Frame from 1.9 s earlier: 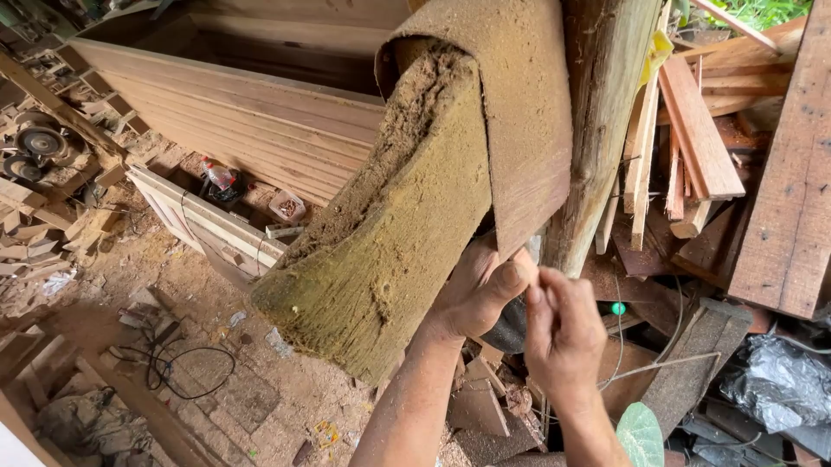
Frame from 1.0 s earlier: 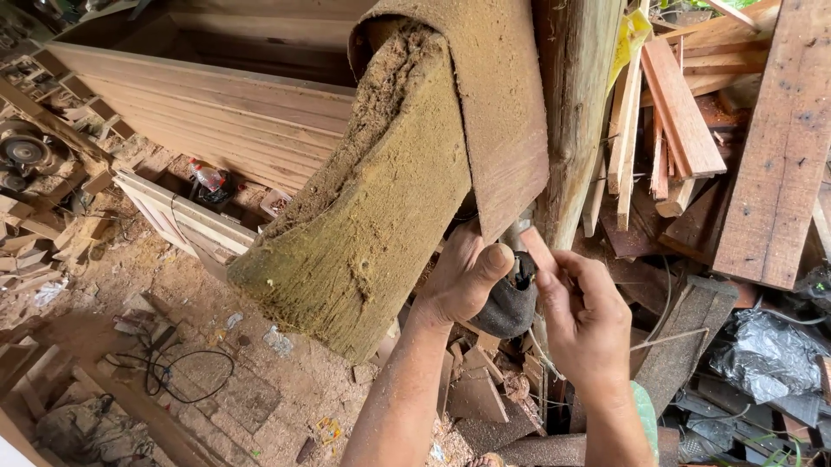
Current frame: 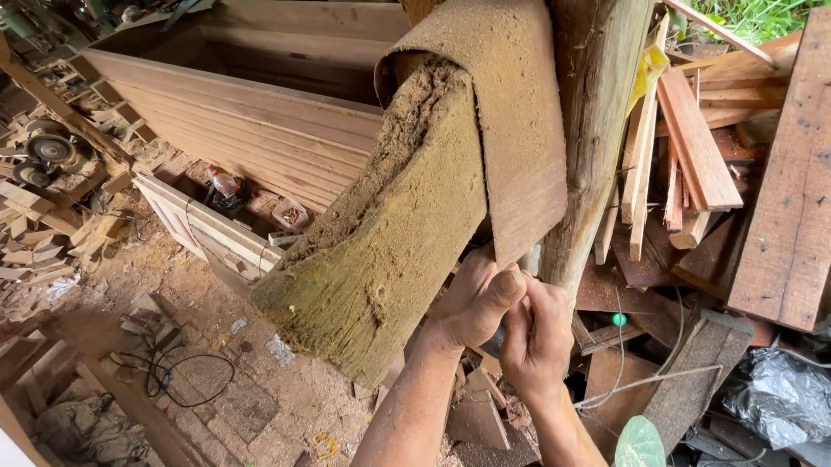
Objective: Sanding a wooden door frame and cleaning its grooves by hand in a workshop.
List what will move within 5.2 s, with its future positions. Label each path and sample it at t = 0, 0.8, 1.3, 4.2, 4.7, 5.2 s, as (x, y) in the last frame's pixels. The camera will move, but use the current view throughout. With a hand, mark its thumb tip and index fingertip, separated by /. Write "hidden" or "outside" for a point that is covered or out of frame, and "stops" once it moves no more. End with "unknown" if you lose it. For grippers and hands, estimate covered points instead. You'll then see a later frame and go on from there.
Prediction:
small flat wooden stick: (544, 261) (558, 254) (542, 292) hidden hidden outside
left hand: (524, 272)/(527, 294) (519, 277)/(543, 269) (525, 274)/(549, 264) unknown
right hand: (514, 296)/(521, 270) (564, 277)/(560, 255) (555, 285)/(533, 275) unknown

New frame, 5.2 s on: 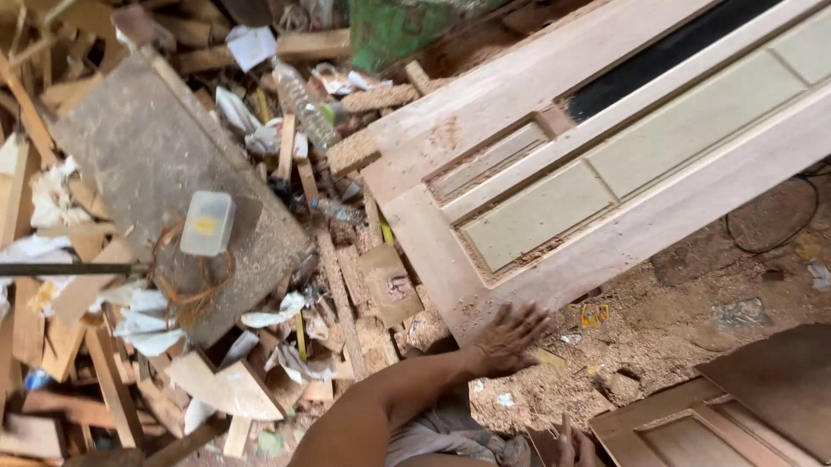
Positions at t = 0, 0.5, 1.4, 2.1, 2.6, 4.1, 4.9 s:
small flat wooden stick: (566, 435) (583, 397) (665, 282) (607, 310) (604, 334) (576, 226) (501, 252)
left hand: (542, 365)/(553, 320) (439, 246)/(416, 214) (581, 316)/(555, 277) (521, 324)/(475, 309) (548, 330)/(513, 303) (446, 179)/(409, 188) (436, 227)/(431, 222)
right hand: (566, 434)/(571, 428) (584, 404)/(587, 399) (667, 290)/(664, 280) (616, 319)/(607, 301) (611, 342)/(603, 327) (581, 227)/(574, 232) (507, 256)/(504, 259)

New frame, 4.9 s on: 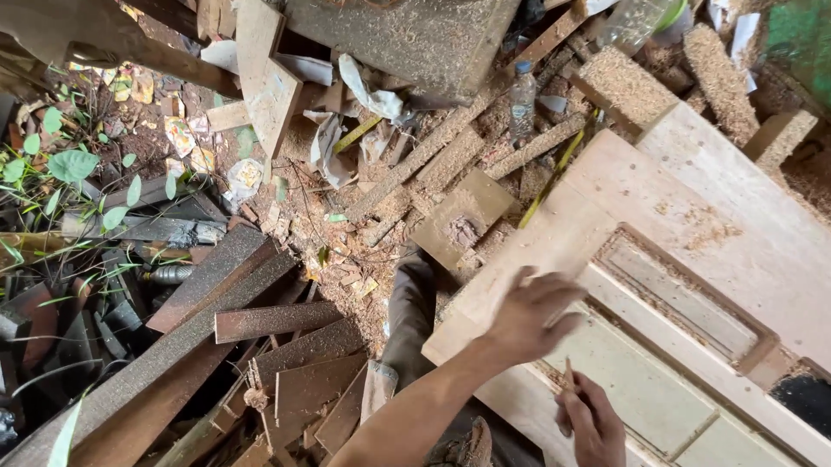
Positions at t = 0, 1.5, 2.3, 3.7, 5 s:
small flat wooden stick: (570, 379) (452, 233) (441, 284) (439, 274) (537, 335)
left hand: (584, 312)/(585, 297) (431, 238)/(426, 224) (431, 232)/(426, 219) (432, 233)/(425, 221) (562, 171)/(566, 128)
right hand: (568, 392)/(561, 383) (449, 245)/(456, 236) (449, 272)/(449, 264) (446, 264)/(449, 252) (551, 335)/(557, 323)

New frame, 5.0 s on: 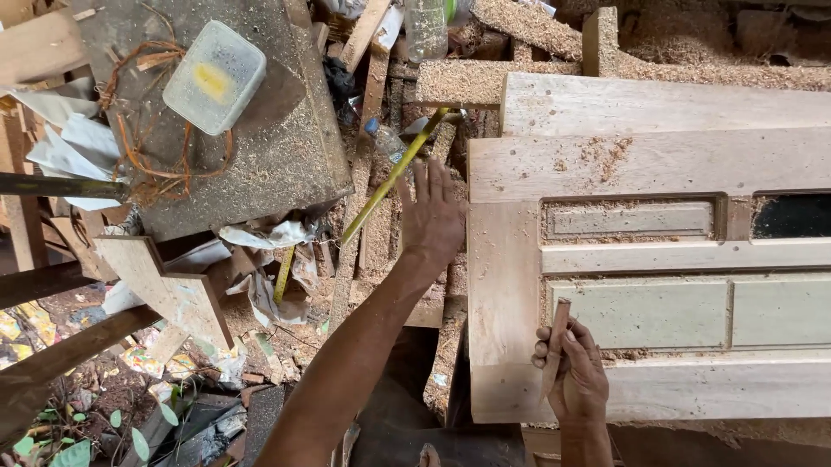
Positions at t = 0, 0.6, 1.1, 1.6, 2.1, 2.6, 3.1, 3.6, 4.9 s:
small flat wooden stick: (556, 342) (550, 344) (531, 339) (528, 331) (527, 313) (524, 217) (496, 187) (485, 183) (488, 177)
left hand: (468, 200)/(444, 163) (438, 194)/(411, 159) (482, 236)/(482, 199) (480, 235)/(475, 198) (473, 251)/(481, 227) (510, 254)/(472, 231) (513, 239)/(472, 223) (508, 240)/(469, 225) (506, 240)/(471, 226)
right hand: (566, 335)/(563, 318) (561, 334)/(559, 317) (539, 325)/(539, 312) (535, 319)/(536, 306) (535, 296)/(535, 287) (535, 218)/(529, 209) (506, 182)/(497, 183) (498, 179)/(486, 187) (505, 163)/(485, 179)

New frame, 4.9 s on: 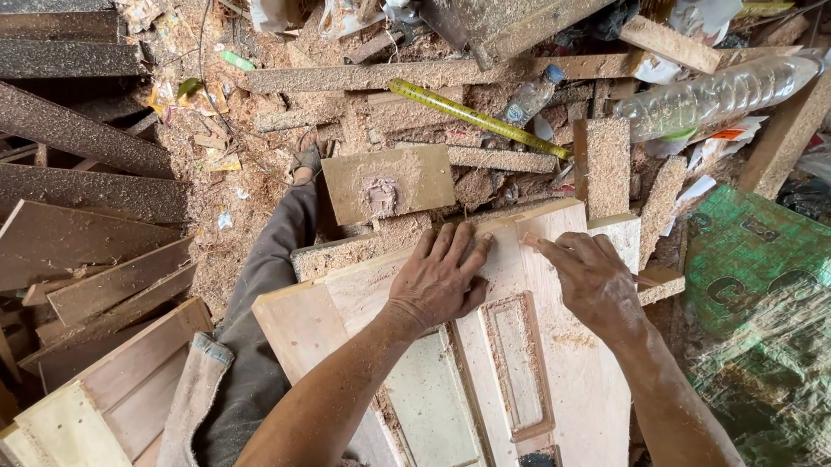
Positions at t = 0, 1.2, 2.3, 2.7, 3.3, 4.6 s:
small flat wooden stick: (540, 245) (515, 250) (502, 252) (499, 249) (497, 264) outside
left hand: (481, 287)/(485, 244) (468, 280)/(475, 250) (455, 269)/(463, 234) (449, 269)/(462, 233) (456, 273)/(463, 233) outside/(564, 460)
right hand: (560, 259)/(538, 243) (498, 271)/(510, 252) (485, 264)/(497, 252) (485, 261)/(496, 250) (479, 276)/(490, 264) outside

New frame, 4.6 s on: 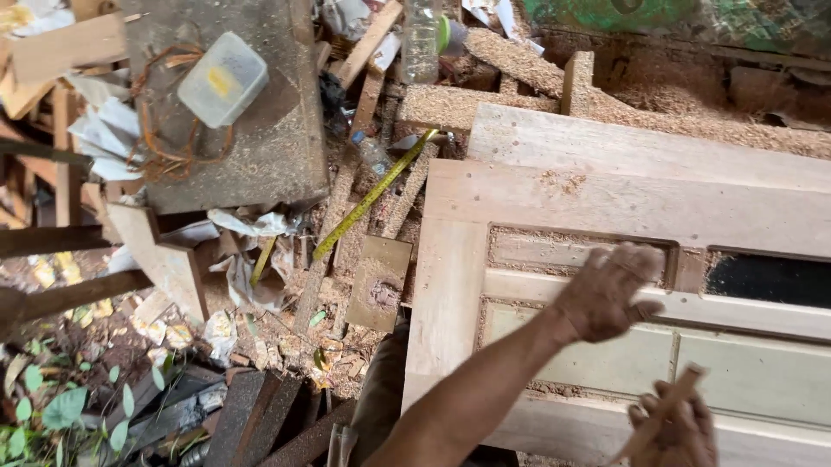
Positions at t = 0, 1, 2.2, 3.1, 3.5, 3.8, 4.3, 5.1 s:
small flat wooden stick: (660, 414) (566, 325) (496, 207) (552, 358) (631, 436) outside outside outside
left hand: (662, 307)/(664, 254) (461, 262)/(419, 237) (456, 253)/(408, 232) (452, 248)/(410, 235) (445, 253)/(408, 239) (441, 257)/(411, 236) (409, 380)/(405, 352) (451, 463)/(461, 414)
right hand: (679, 406)/(692, 395) (564, 315)/(558, 300) (507, 216)/(501, 202) (558, 364)/(544, 354) (641, 430)/(630, 410) outside outside outside

